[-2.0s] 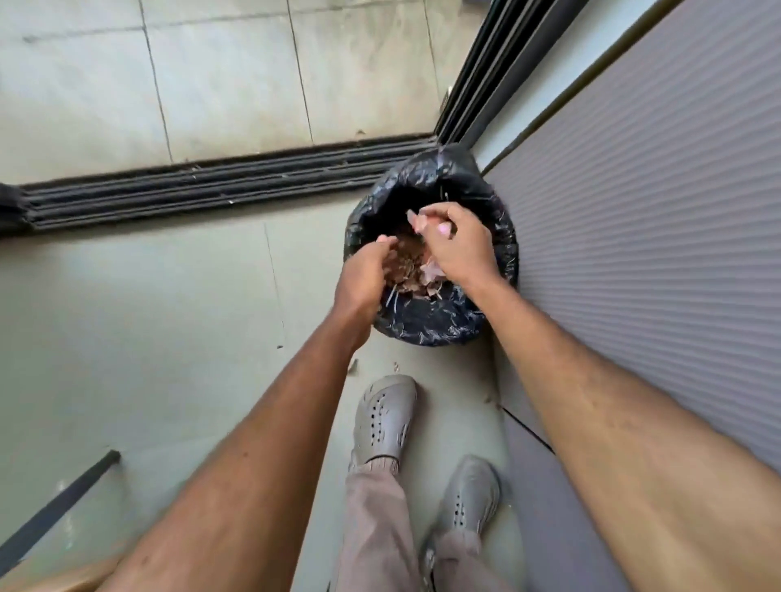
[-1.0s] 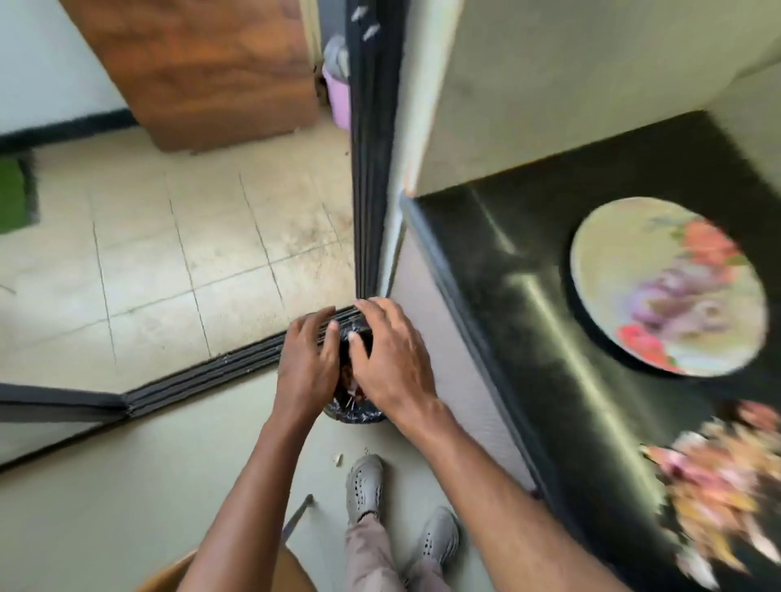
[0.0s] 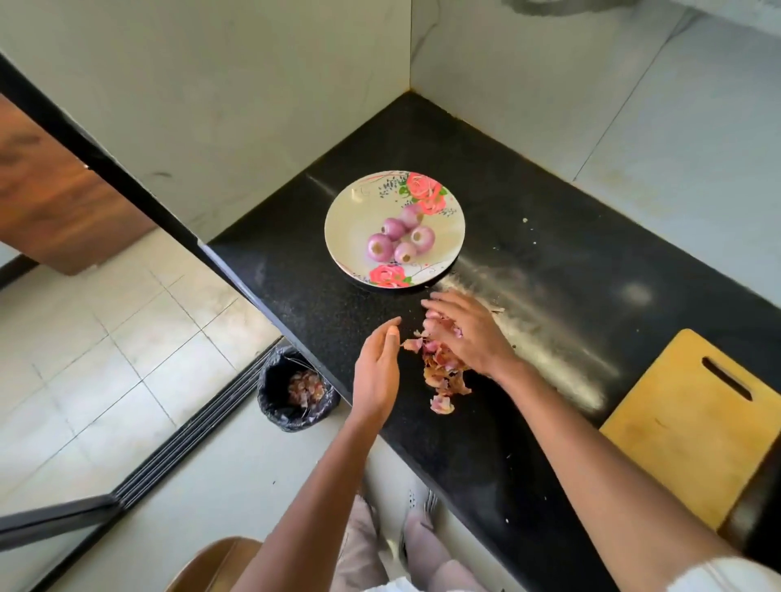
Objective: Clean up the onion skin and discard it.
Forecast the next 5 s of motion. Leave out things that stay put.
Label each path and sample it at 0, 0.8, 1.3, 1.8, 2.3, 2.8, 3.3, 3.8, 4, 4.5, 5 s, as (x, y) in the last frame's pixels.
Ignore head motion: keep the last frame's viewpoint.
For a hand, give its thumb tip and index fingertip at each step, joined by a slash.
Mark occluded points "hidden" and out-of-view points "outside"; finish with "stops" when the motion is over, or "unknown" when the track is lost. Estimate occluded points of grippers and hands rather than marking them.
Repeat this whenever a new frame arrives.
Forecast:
pile of onion skins: (442, 354) (426, 329) (376, 289) (163, 301) (268, 368) (290, 394) stops
small onion skin scraps: hidden (501, 327) (501, 327) (501, 327) (501, 327) (501, 327) (501, 327) (501, 327) (501, 327) (415, 326) (409, 331)
left hand: (395, 325)/(403, 317) (354, 322)/(367, 316) (323, 294)/(329, 284) (156, 339)/(169, 330) (248, 397)/(251, 391) (272, 402)/(271, 397) (201, 373)/(194, 363) (252, 292)/(256, 279) (385, 328)/(387, 315) (366, 350)/(366, 334) (328, 350)/(329, 334)
right hand: (427, 320)/(423, 302) (408, 328)/(414, 328) (352, 275)/(363, 283) (139, 296)/(154, 305) (261, 366)/(271, 368) (290, 384)/(291, 379) (206, 367)/(205, 341) (275, 294)/(284, 265) (474, 320)/(491, 297) (393, 335)/(416, 299) (387, 340)/(402, 302)

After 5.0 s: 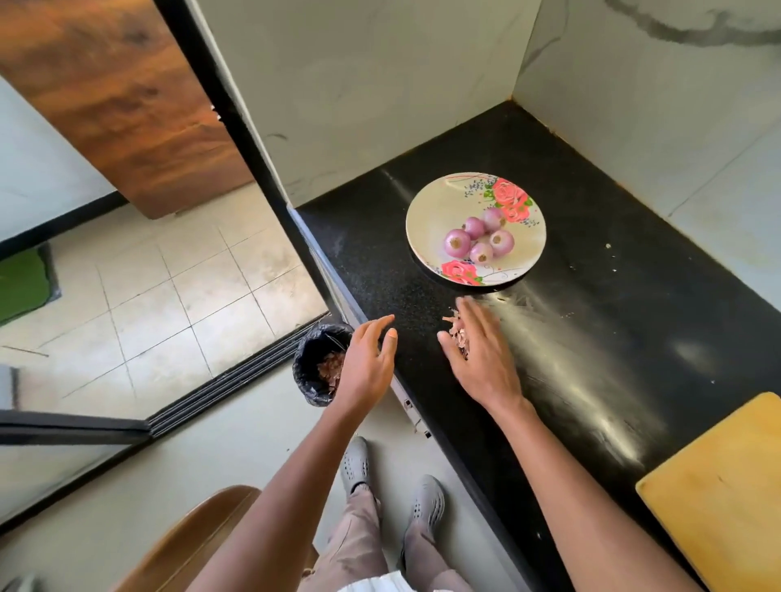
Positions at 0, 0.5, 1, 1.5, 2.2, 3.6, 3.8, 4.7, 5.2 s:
small onion skin scraps: (459, 333) (441, 330) (406, 314) (370, 319) (329, 323) hidden hidden hidden hidden
pale onion skin piece: (316, 433) (316, 433) (316, 433) (316, 433) (316, 433) (316, 433) (316, 433) (320, 396) hidden
left hand: (391, 328)/(392, 314) (339, 340)/(343, 330) (316, 326)/(321, 316) (247, 317)/(252, 309) (251, 336)/(257, 332) (287, 420)/(282, 412) (303, 443)/(300, 434) (303, 419)/(299, 410) (308, 378)/(299, 362)
right hand: (446, 332)/(466, 300) (413, 318)/(444, 295) (367, 296)/(390, 272) (288, 274)/(290, 260) (298, 312)/(289, 309) (304, 406)/(299, 401) (322, 435)/(313, 432) (324, 395)/(321, 393) (322, 369)/(326, 348)

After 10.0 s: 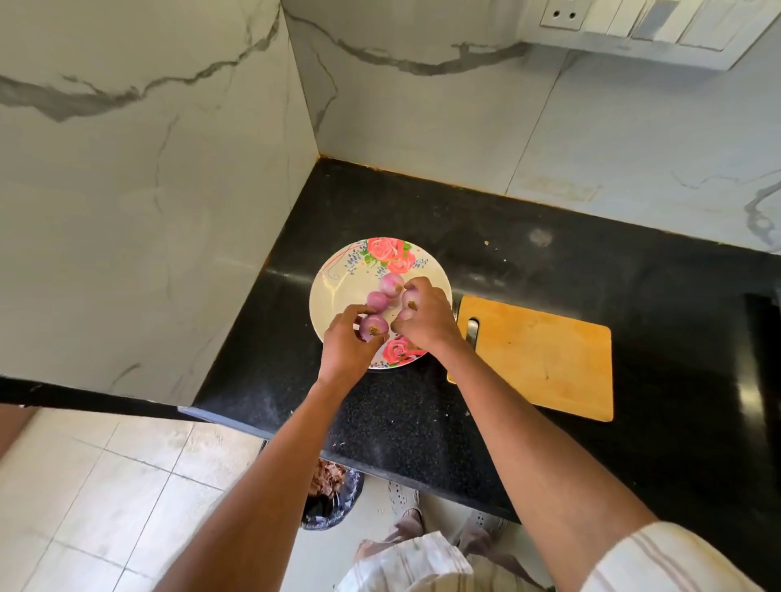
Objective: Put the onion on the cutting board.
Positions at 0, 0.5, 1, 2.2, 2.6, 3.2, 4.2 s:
large peeled onion: (373, 328) (492, 330) (531, 350) (544, 350) stops
peeled onion: (377, 302) (377, 302) (377, 302) (377, 302) (377, 302) (400, 307) (511, 322)
peeled onion: (390, 284) (390, 284) (390, 284) (390, 284) (390, 284) (402, 283) (546, 326)
peeled onion: (411, 298) (537, 328) (552, 346) (572, 346) (577, 346) (586, 346) hidden
small peeled onion: (405, 316) (529, 344) (546, 366) (562, 368) (576, 370) stops
left hand: (387, 333)/(372, 311) (499, 343)/(496, 320) (530, 365)/(534, 334) (521, 335)/(517, 315) (518, 332)/(515, 312) (409, 317)/(396, 290) (516, 329)/(517, 311)
right hand: (398, 323)/(407, 286) (520, 355)/(535, 318) (539, 378)/(554, 327) (550, 352)/(565, 323) (561, 343)/(574, 313) (403, 300)/(384, 270) (552, 334)/(545, 316)

